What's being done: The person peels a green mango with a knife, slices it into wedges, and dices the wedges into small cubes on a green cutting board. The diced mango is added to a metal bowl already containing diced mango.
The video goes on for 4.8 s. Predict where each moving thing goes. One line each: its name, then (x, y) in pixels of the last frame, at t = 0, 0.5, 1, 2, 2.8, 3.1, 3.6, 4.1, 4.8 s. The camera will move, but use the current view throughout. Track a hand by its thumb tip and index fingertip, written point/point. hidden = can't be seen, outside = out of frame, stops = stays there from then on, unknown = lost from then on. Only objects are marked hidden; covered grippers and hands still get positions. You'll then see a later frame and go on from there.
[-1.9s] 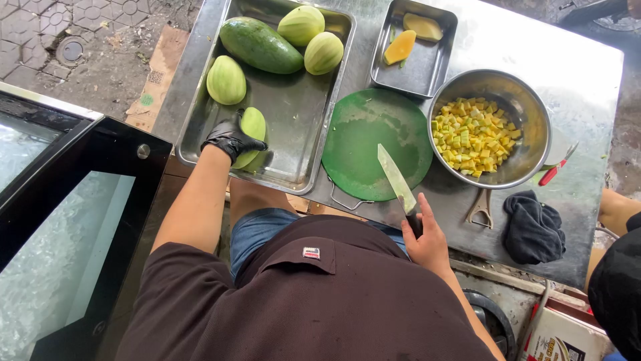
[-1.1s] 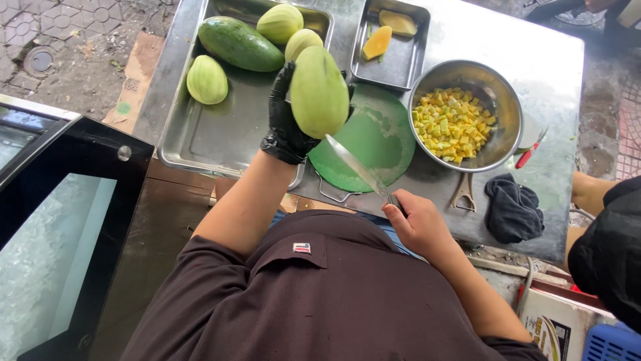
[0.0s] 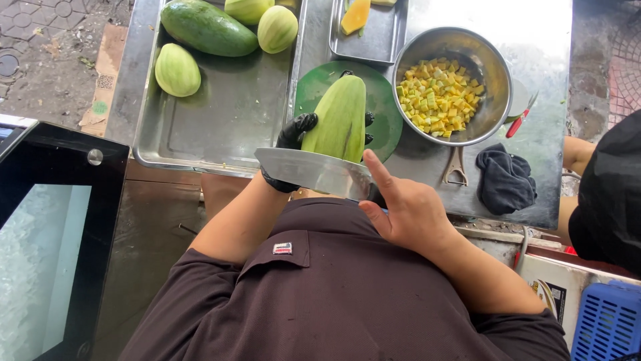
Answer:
kitchen knife with black handle: (325, 175) (316, 162) (320, 165) (302, 152) (274, 120) (262, 98) (350, 24) (355, 23) (349, 70)
peeled green mango: (337, 125) (339, 138) (328, 143) (331, 144) (297, 135) (285, 130) (265, 132) (253, 137) (249, 96)
left hand: (311, 116)/(352, 90) (316, 118)/(352, 103) (289, 122)/(317, 115) (296, 122)/(328, 124) (267, 114)/(302, 113) (256, 110)/(285, 105) (241, 119)/(277, 112) (231, 119)/(263, 114) (226, 82)/(259, 75)
right hand: (362, 205)/(376, 148) (353, 197)/(362, 143) (359, 201)/(365, 145) (342, 192)/(349, 136) (317, 156)/(312, 110) (297, 136)/(296, 102) (354, 45)/(369, 16) (352, 26)/(354, 57) (352, 94)/(335, 94)

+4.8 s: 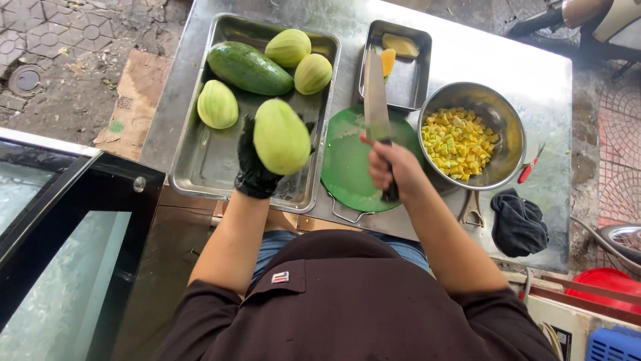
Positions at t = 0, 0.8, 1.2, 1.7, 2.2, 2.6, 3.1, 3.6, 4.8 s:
kitchen knife with black handle: (378, 120) (371, 195) (365, 190) (342, 201) (339, 212) (336, 208) (325, 205) (315, 220) (320, 224)
peeled green mango: (281, 136) (331, 134) (330, 137) (322, 151) (303, 159) (302, 158) (309, 172) (308, 177) (304, 175)
left hand: (262, 124)/(292, 118) (301, 98)/(324, 97) (300, 104)/(322, 102) (295, 118)/(317, 117) (277, 133)/(309, 116) (263, 145)/(285, 113) (274, 137)/(314, 127) (278, 143)/(330, 128) (278, 146)/(304, 137)
right hand: (380, 143)/(362, 139) (395, 224)/(394, 241) (385, 222)/(390, 221) (360, 230)/(371, 226) (353, 234)/(364, 226) (351, 233)/(361, 220) (344, 228)/(361, 221) (334, 245)/(356, 230) (339, 250)/(358, 227)

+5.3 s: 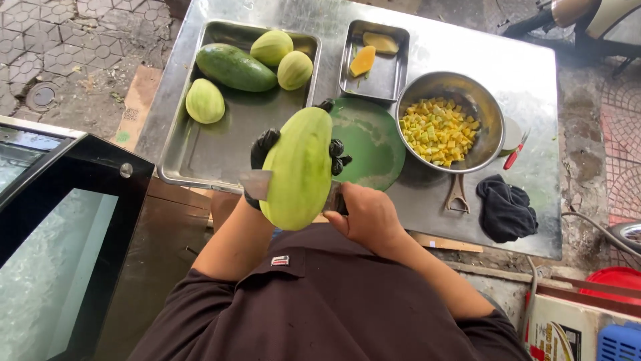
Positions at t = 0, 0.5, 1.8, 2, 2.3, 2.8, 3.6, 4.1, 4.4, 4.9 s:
kitchen knife with black handle: (309, 193) (313, 197) (313, 195) (311, 191) (312, 190) (333, 158) (340, 179) (341, 163) (339, 160) (346, 174)
peeled green mango: (298, 168) (300, 175) (302, 193) (299, 190) (300, 198) (327, 158) (327, 155) (332, 139) (327, 133) (329, 143)
left hand: (284, 123)/(313, 111) (288, 124)/(310, 118) (272, 122)/(306, 129) (271, 125)/(304, 125) (266, 129)/(296, 123) (283, 137)/(304, 125) (334, 157)/(322, 135) (345, 135)/(332, 114) (340, 127)/(326, 110) (337, 112)/(328, 116)
right hand: (325, 217)/(346, 202) (326, 222)/(341, 206) (331, 225)/(348, 212) (329, 221)/(345, 206) (333, 217)/(346, 207) (349, 183)/(353, 191) (342, 177)/(349, 199) (344, 164)/(344, 188) (342, 164)/(340, 184) (351, 173)/(353, 198)

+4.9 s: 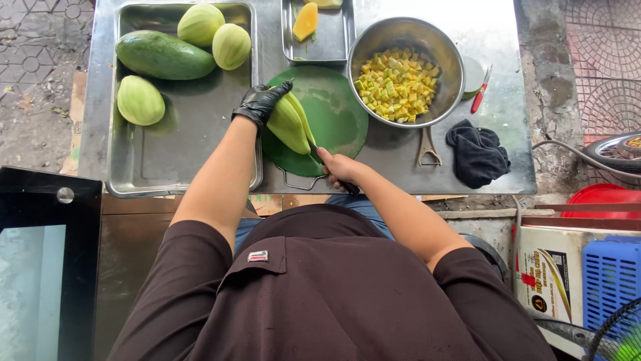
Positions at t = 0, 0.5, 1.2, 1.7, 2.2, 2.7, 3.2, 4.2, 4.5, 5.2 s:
kitchen knife with black handle: (314, 150) (332, 157) (351, 122) (359, 96) (326, 170) (297, 162) (296, 163) (280, 175) (278, 178) (273, 187)
peeled green mango: (288, 121) (282, 161) (328, 148) (266, 130) (251, 107) (257, 112) (254, 116) (252, 124) (233, 125) (237, 146)
left hand: (288, 85)/(280, 91) (279, 153)/(280, 137) (311, 131)/(297, 105) (240, 100)/(269, 86) (214, 71)/(229, 52) (236, 77)/(255, 72) (222, 78)/(248, 76) (209, 112)/(230, 106) (208, 93)/(236, 83) (218, 108)/(249, 85)
right hand: (318, 148)/(325, 174) (349, 162)/(350, 185) (367, 132)/(358, 152) (375, 119)/(355, 134) (343, 179)/(344, 197) (327, 185)/(340, 191) (326, 186)/(346, 188) (309, 195)/(327, 190) (307, 199)/(321, 192) (298, 208)/(313, 192)

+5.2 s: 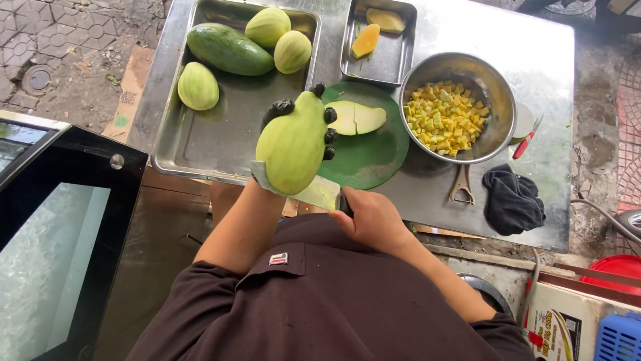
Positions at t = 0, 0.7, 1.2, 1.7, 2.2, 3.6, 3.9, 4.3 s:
kitchen knife with black handle: (312, 190) (315, 193) (318, 179) (322, 168) (328, 145) (344, 168) (354, 160) (360, 155)
peeled green mango: (292, 144) (287, 159) (293, 170) (293, 165) (310, 147) (322, 140) (311, 144) (324, 155)
long mango slice: hidden hidden hidden hidden hidden hidden (339, 110) (357, 90)
left hand: (284, 107)/(317, 92) (287, 121)/(323, 111) (284, 124)/(319, 119) (283, 138)/(308, 140) (288, 120)/(316, 124) (330, 127)/(320, 117) (323, 141)/(305, 112) (310, 166)/(314, 152)
right hand: (332, 214)/(348, 202) (327, 212)/(349, 200) (335, 203)/(354, 194) (337, 192)/(348, 195) (345, 172)/(349, 182) (352, 170)/(363, 189) (363, 160)/(367, 181) (372, 156)/(373, 177)

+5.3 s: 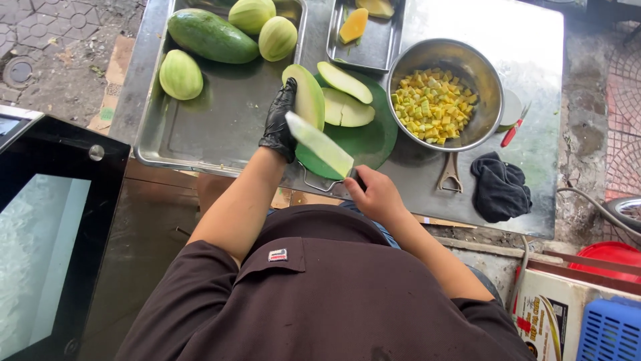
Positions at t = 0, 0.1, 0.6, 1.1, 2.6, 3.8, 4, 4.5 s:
kitchen knife with black handle: (327, 152) (324, 157) (326, 156) (299, 130) (315, 152) (301, 144) (312, 156) (317, 154)
peeled green mango: (306, 97) (301, 96) (303, 97) (324, 105) (298, 124) (321, 149) (314, 152) (307, 157)
left hand: (293, 81)/(305, 81) (285, 77)/(302, 79) (284, 77)/(299, 76) (303, 83)/(316, 82) (290, 101)/(305, 100) (310, 130)/(319, 130) (307, 131)/(316, 131) (304, 134)/(313, 137)
right hand: (347, 181)/(352, 176) (344, 184)/(354, 176) (345, 182)/(360, 179) (324, 160)/(346, 162) (333, 176)/(354, 175) (326, 176)/(344, 172) (331, 185)/(351, 181) (335, 179)/(354, 175)

